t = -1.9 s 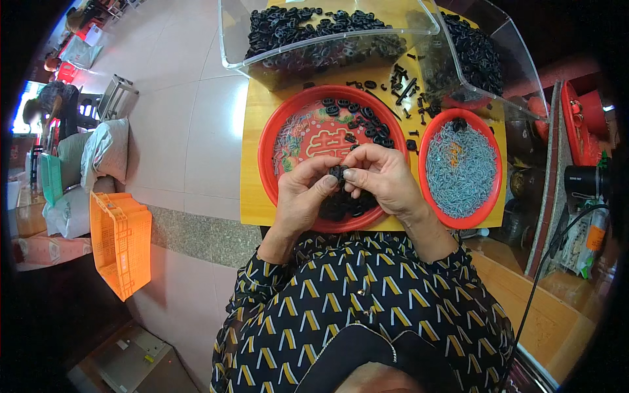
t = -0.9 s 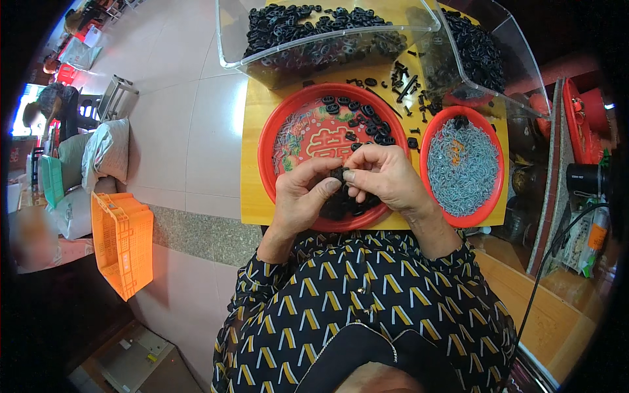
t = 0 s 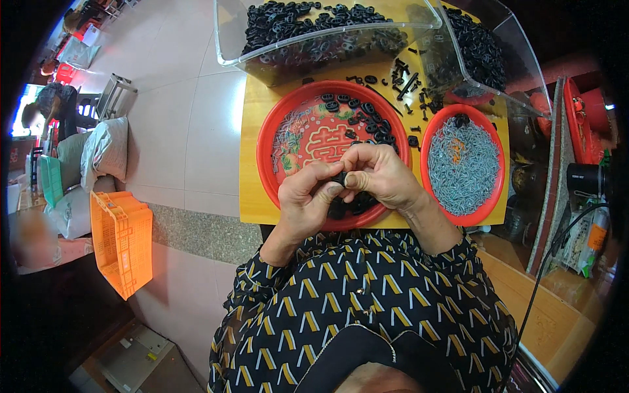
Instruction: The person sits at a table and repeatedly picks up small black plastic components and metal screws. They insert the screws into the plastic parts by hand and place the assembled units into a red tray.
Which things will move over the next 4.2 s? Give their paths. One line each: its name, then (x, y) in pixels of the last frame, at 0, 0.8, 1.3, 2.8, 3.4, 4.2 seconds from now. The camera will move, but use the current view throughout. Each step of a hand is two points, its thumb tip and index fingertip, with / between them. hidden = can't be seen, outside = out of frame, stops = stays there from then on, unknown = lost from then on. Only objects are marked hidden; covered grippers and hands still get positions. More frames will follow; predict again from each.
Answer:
black oval plastic part: hidden hidden hidden hidden (350, 149) (334, 168)
left hand: (339, 183)/(340, 167) (328, 182)/(325, 158) (333, 187)/(335, 166) (305, 139)/(303, 132) (312, 147)/(310, 128) (305, 152)/(308, 145)
right hand: (344, 178)/(341, 173) (347, 166)/(339, 171) (341, 177)/(340, 179) (352, 140)/(350, 133) (358, 152)/(355, 140) (341, 162)/(336, 159)

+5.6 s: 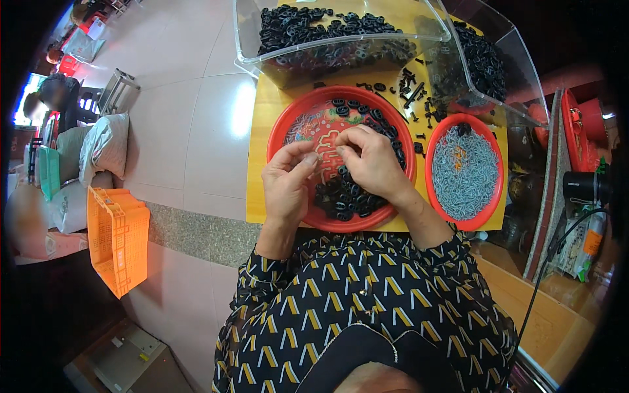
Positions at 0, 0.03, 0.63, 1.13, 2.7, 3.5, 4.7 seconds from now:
black oval plastic part: hidden hidden (348, 170) (348, 172) (382, 158) (382, 168) (345, 172)
black oval plastic part: (364, 109) (364, 109) (364, 109) (364, 109) (364, 109) (356, 137) (332, 174)
small thin metal screw: (321, 155) (321, 156) (340, 166) (344, 168) hidden hidden hidden
left hand: (315, 158)/(314, 145) (315, 159)/(313, 145) (334, 168)/(331, 152) (339, 173)/(336, 156) (348, 121)/(354, 110) (352, 146)/(355, 133) (332, 181)/(331, 162)
right hand: (343, 150)/(344, 146) (344, 146)/(345, 142) (355, 172)/(353, 164) (353, 175)/(353, 168) (390, 157)/(382, 158) (387, 167)/(381, 168) (356, 172)/(354, 169)

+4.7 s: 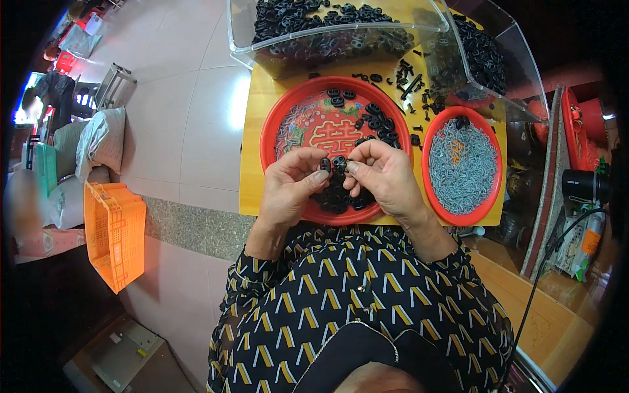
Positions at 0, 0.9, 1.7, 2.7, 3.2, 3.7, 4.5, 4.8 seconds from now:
black oval plastic part: (325, 165) (332, 169) (335, 170) (334, 164) (337, 171) (335, 173) (344, 165) hidden
left hand: (326, 172)/(324, 153) (333, 178)/(333, 158) (335, 176)/(338, 161) (335, 174)/(332, 153) (338, 180)/(338, 160) (336, 180)/(339, 165) (343, 182)/(342, 158) (331, 179)/(330, 158)
right hand: (350, 164)/(348, 161) (348, 169)/(349, 165) (346, 171)/(345, 167) (354, 160)/(346, 160) (349, 164)/(344, 169) (344, 166)/(343, 172) (353, 164)/(354, 166) (470, 74)/(460, 69)

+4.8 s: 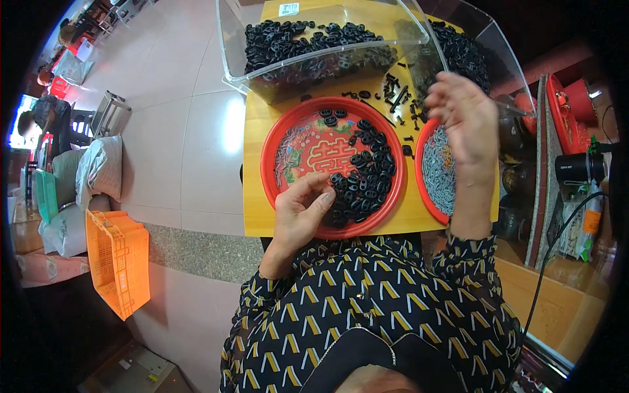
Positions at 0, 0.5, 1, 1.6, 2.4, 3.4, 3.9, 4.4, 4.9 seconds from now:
black oval plastic part: (330, 121) hidden hidden (333, 168) (335, 177) (336, 173) (337, 175) (336, 175) (341, 182)
left hand: (330, 195)/(327, 175) (330, 195)/(327, 178) (331, 194)/(330, 177) (332, 183)/(326, 163) (329, 184)/(328, 173) (333, 182)/(323, 162) (333, 186)/(328, 171) (335, 184)/(331, 167) (337, 190)/(336, 176)
right hand: (451, 82)/(441, 78) (338, 127)/(334, 122) (333, 136)/(331, 128) (342, 164)/(337, 164) (344, 178)/(338, 177) (345, 171)/(338, 172) (347, 168)/(341, 170) (345, 174)/(345, 177) (352, 178)/(353, 183)

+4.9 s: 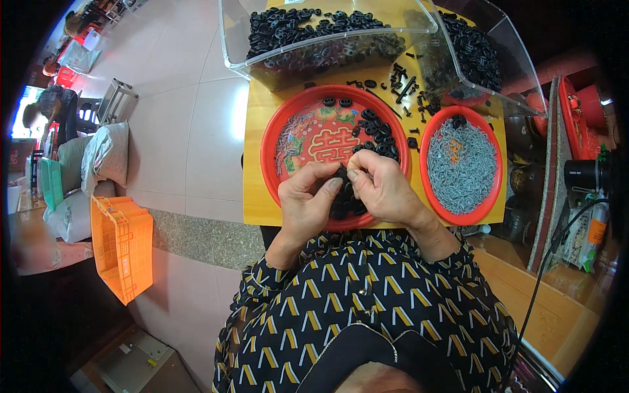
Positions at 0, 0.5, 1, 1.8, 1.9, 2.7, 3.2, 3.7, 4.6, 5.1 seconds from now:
left hand: (338, 181)/(337, 167) (338, 185)/(337, 170) (339, 181)/(336, 163) (339, 177)/(331, 156) (338, 176)/(330, 155) (338, 176)/(336, 164) (340, 173)/(337, 162) (341, 173)/(338, 160) (327, 178)/(323, 166) (308, 140)/(308, 135)
right hand: (353, 170)/(354, 174) (351, 171)/(353, 178) (351, 166)/(348, 172) (349, 169)/(342, 167) (350, 168)/(344, 167) (355, 167)/(344, 172) (354, 166)/(343, 170) (355, 163)/(347, 165) (471, 80)/(454, 80) (386, 121)/(385, 116)

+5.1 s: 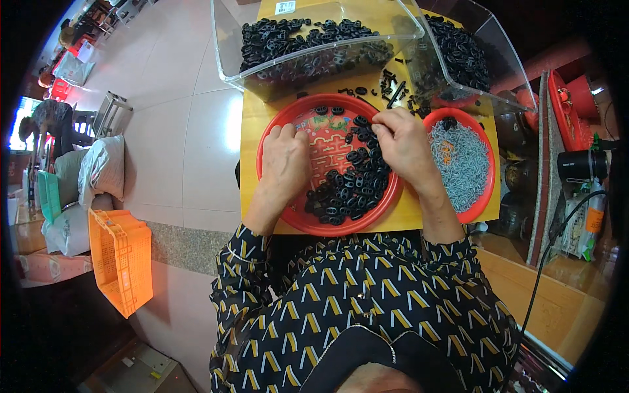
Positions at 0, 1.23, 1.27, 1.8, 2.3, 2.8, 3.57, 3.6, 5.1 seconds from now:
black oval plastic part: hidden hidden hidden (334, 178) (333, 176) (334, 176) (335, 176) (335, 176) (364, 156)
left hand: (303, 148)/(303, 144) (326, 177)/(326, 171) (327, 177)/(327, 171) (315, 175)/(314, 168) (321, 179)/(316, 163) (324, 180)/(318, 165) (328, 181)/(322, 166) (328, 181)/(322, 166) (331, 152)/(335, 138)
right hand: (378, 126)/(377, 122) (336, 174)/(337, 170) (337, 173)/(337, 169) (342, 176)/(341, 171) (337, 180)/(340, 174) (340, 182)/(343, 175) (342, 181)/(344, 174) (342, 182)/(344, 174) (370, 152)/(364, 151)

